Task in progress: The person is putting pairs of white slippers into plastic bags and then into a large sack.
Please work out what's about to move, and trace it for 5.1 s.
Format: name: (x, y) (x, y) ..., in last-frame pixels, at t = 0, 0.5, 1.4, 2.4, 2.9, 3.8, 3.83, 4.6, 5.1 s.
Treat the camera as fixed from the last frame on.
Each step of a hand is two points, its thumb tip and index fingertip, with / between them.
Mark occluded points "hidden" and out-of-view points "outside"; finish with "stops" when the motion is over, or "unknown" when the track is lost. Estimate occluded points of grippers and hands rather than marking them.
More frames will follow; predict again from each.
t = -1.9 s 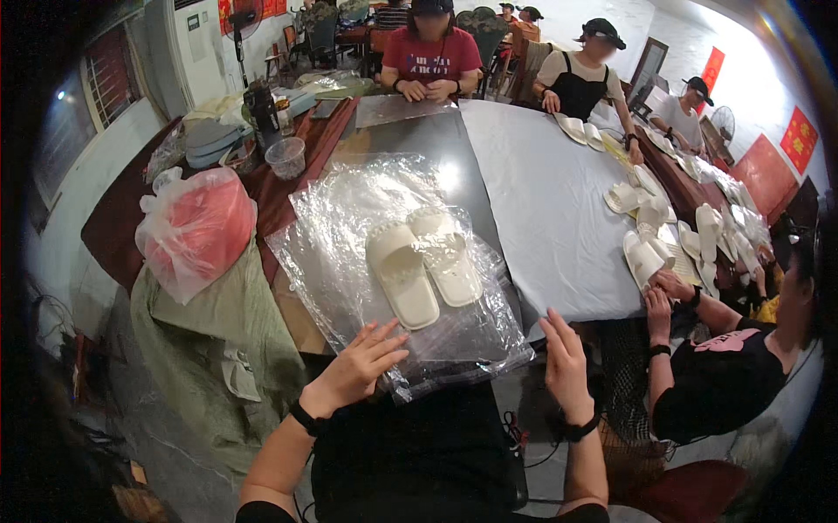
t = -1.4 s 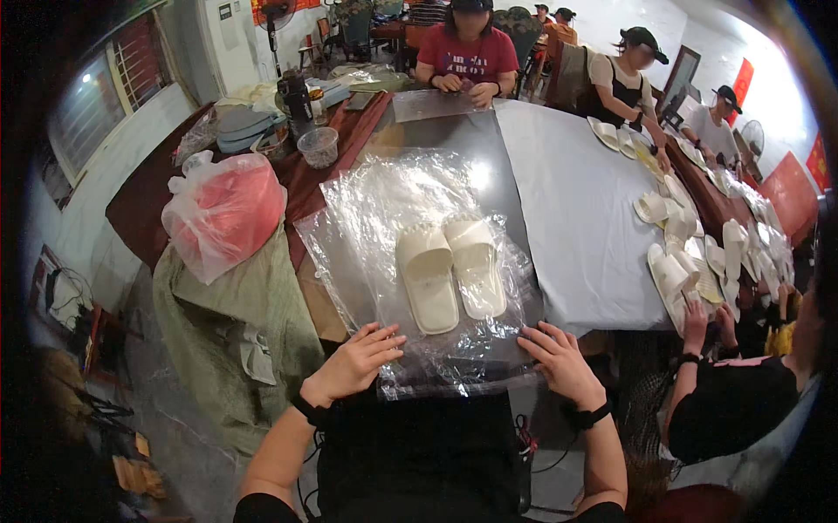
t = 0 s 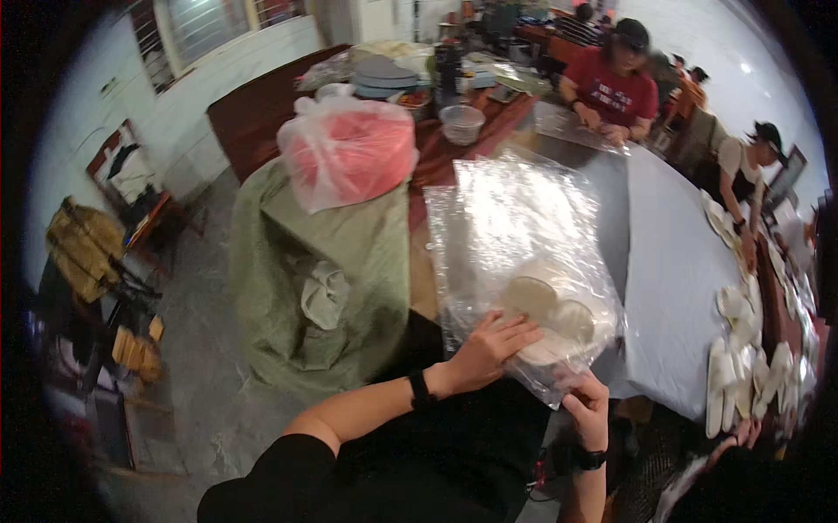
pair of white slippers in a clear bag: (553, 316) (382, 295) (265, 248) (326, 310) (330, 304) (299, 293) (299, 293) hidden hidden
large green woven sack: (321, 281) (321, 281) (321, 281) (321, 281) (321, 281) (304, 293) (297, 289) (297, 266) (305, 252)
left hand: (513, 351)/(539, 331) (300, 294)/(316, 303) (266, 265)/(265, 262) (364, 325)/(359, 313) (344, 341)/(343, 324) (253, 353)/(241, 358) (252, 352)/(239, 355) (320, 304)/(310, 274) (359, 309)/(360, 299)
right hand: (560, 403)/(557, 387) (533, 372)/(537, 344) (541, 375)/(543, 346) (537, 379)/(542, 352) (543, 376)/(547, 348) (531, 367)/(539, 340) (527, 365)/(535, 338) (527, 367)/(537, 342) (523, 375)/(532, 343)

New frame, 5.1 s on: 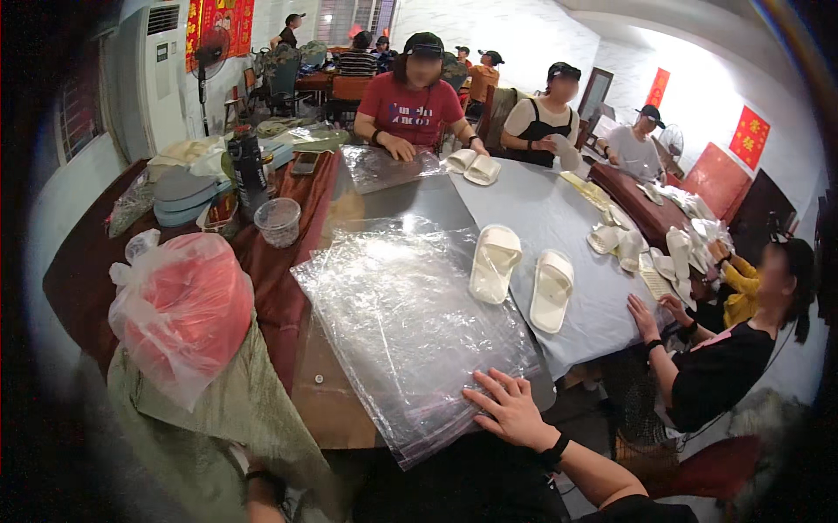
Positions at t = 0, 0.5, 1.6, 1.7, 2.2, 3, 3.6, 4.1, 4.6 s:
pair of white slippers: (522, 277) (522, 277) (522, 277) (522, 277) (522, 277) (522, 277) (522, 277) (523, 269) (533, 259)
left hand: (283, 443)/(276, 432) (290, 487)/(285, 480) (288, 499)/(289, 486) (301, 498)/(303, 485) (339, 487)/(358, 465) outside/(315, 517) (410, 405)/(414, 366) (427, 404)/(420, 371) (437, 407)/(449, 387)
right hand: (477, 419)/(466, 391) (477, 419)/(467, 391) (460, 414)/(455, 379) (461, 409)/(457, 374) (395, 516)/(353, 492) outside (510, 425)/(502, 404) (515, 279)/(505, 273) (534, 257)/(529, 254)

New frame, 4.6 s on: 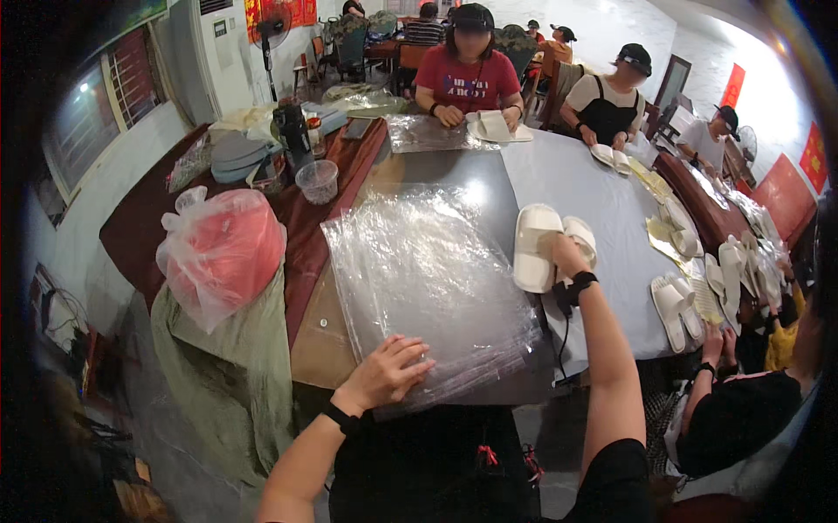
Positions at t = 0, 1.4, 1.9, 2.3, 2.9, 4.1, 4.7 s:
pair of white slippers: (553, 248) (538, 408) (512, 396) (510, 390) (495, 389) (481, 354) (452, 337)
clear plastic bag: (429, 290) (415, 297) (424, 303) (431, 304) (453, 326) (466, 337) (443, 333)
left hand: (418, 380)/(431, 362) (402, 363)/(432, 347) (398, 355)/(428, 322) (415, 376)/(456, 343) (464, 403)/(503, 383) (489, 401)/(502, 384) (458, 399)/(486, 374)
right hand: (554, 246)/(550, 243) (550, 418)/(536, 403) (508, 405)/(504, 404) (501, 395)/(495, 390) (506, 390)/(501, 384) (490, 373)/(490, 356) (452, 356)/(462, 347)

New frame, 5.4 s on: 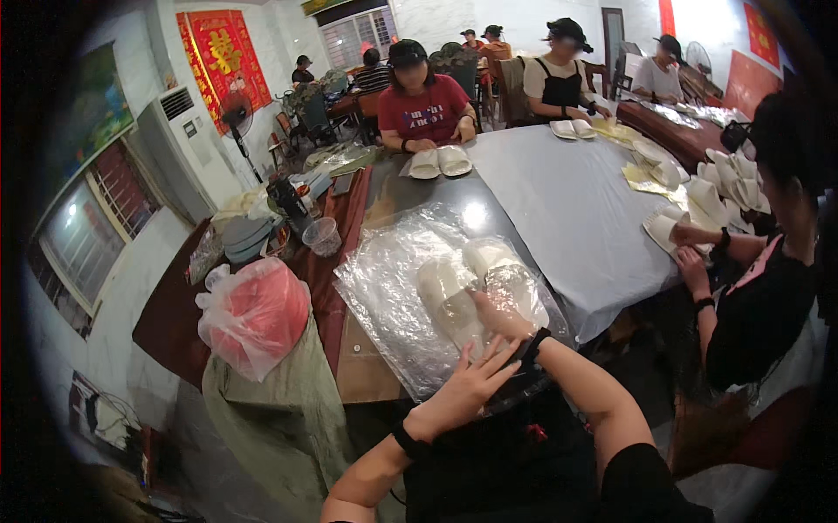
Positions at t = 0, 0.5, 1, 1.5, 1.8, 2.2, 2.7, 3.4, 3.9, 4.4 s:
pair of white slippers: (479, 290) (477, 300) (477, 300) (478, 305) (477, 307) (479, 308) (477, 298) (485, 304) (487, 301) (472, 301)
left hand: (488, 387)/(519, 359) (459, 398)/(472, 365) (456, 396)/(473, 384) (430, 367)/(437, 370) (422, 360)/(421, 348) (425, 365)/(438, 335) (496, 364)/(486, 317) (502, 363)/(500, 328) (504, 367)/(507, 331) (473, 371)/(477, 336)
right hand: (478, 304)/(468, 292) (535, 381)/(532, 347) (575, 335)/(544, 324) (553, 370)/(543, 347) (543, 341)/(547, 342) (535, 332)/(546, 323) (536, 298)/(527, 302) (611, 278)/(610, 260) (610, 283)/(612, 265) (586, 281)/(589, 264)

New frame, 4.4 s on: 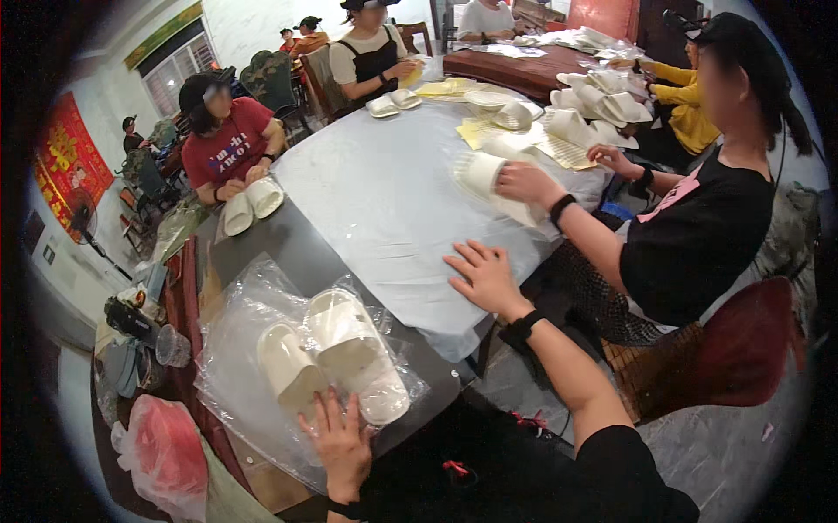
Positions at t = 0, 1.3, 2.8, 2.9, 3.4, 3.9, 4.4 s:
pair of white slippers: (333, 358) (211, 377) outside (296, 521) hidden hidden hidden
clear plastic bag: (335, 358) (210, 383) outside (297, 520) hidden hidden hidden
left hand: (371, 428)/(354, 395) (182, 439)/(201, 406) outside/(275, 517) (283, 513)/(282, 503) (424, 335)/(432, 327) (443, 379)/(447, 374) (377, 462)/(377, 459)
right hand: (453, 281)/(450, 259) (455, 275)/(451, 254) (476, 251)/(467, 231) (492, 245)/(482, 224) (460, 277)/(456, 254) (451, 282)/(447, 259) (449, 282)/(447, 258)

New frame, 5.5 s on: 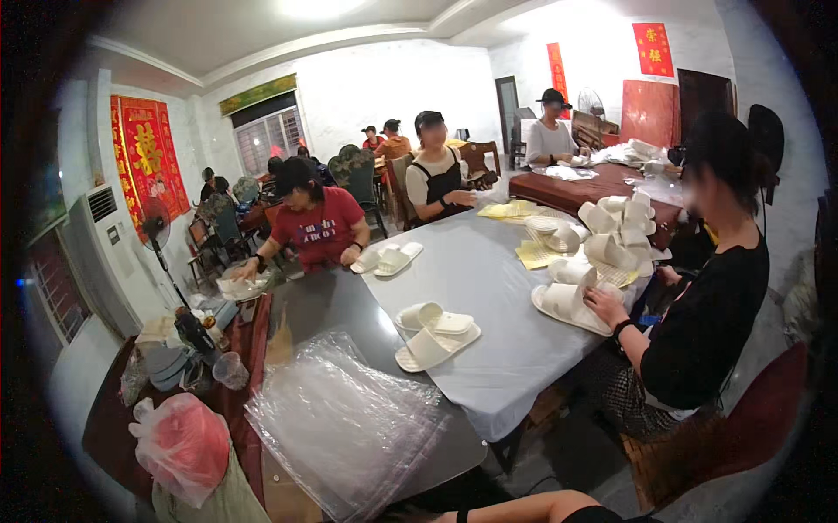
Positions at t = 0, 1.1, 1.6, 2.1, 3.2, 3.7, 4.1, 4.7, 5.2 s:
pair of white slippers: (436, 336) (436, 336) (426, 328) (440, 328) (482, 356) (488, 356) (466, 406) (425, 447) (370, 405)
clear plastic bag: (347, 425) (347, 425) (347, 425) (347, 425) (347, 425) (347, 425) (344, 419) (344, 417) (360, 413)
left hand: (276, 508)/(270, 502) (392, 486)/(374, 456) (389, 494)/(372, 465) (394, 491)/(379, 461) (366, 484)/(369, 461) (357, 491)/(371, 471) (351, 487)/(359, 459) (386, 489)/(384, 458) (413, 494)/(421, 464)
right hand: outside (474, 394)/(457, 382) (452, 330)/(443, 331) (454, 330)/(443, 331) (485, 369)/(475, 351) (492, 365)/(482, 351) (505, 424)/(482, 410) (434, 454)/(434, 453) (380, 422)/(375, 409)

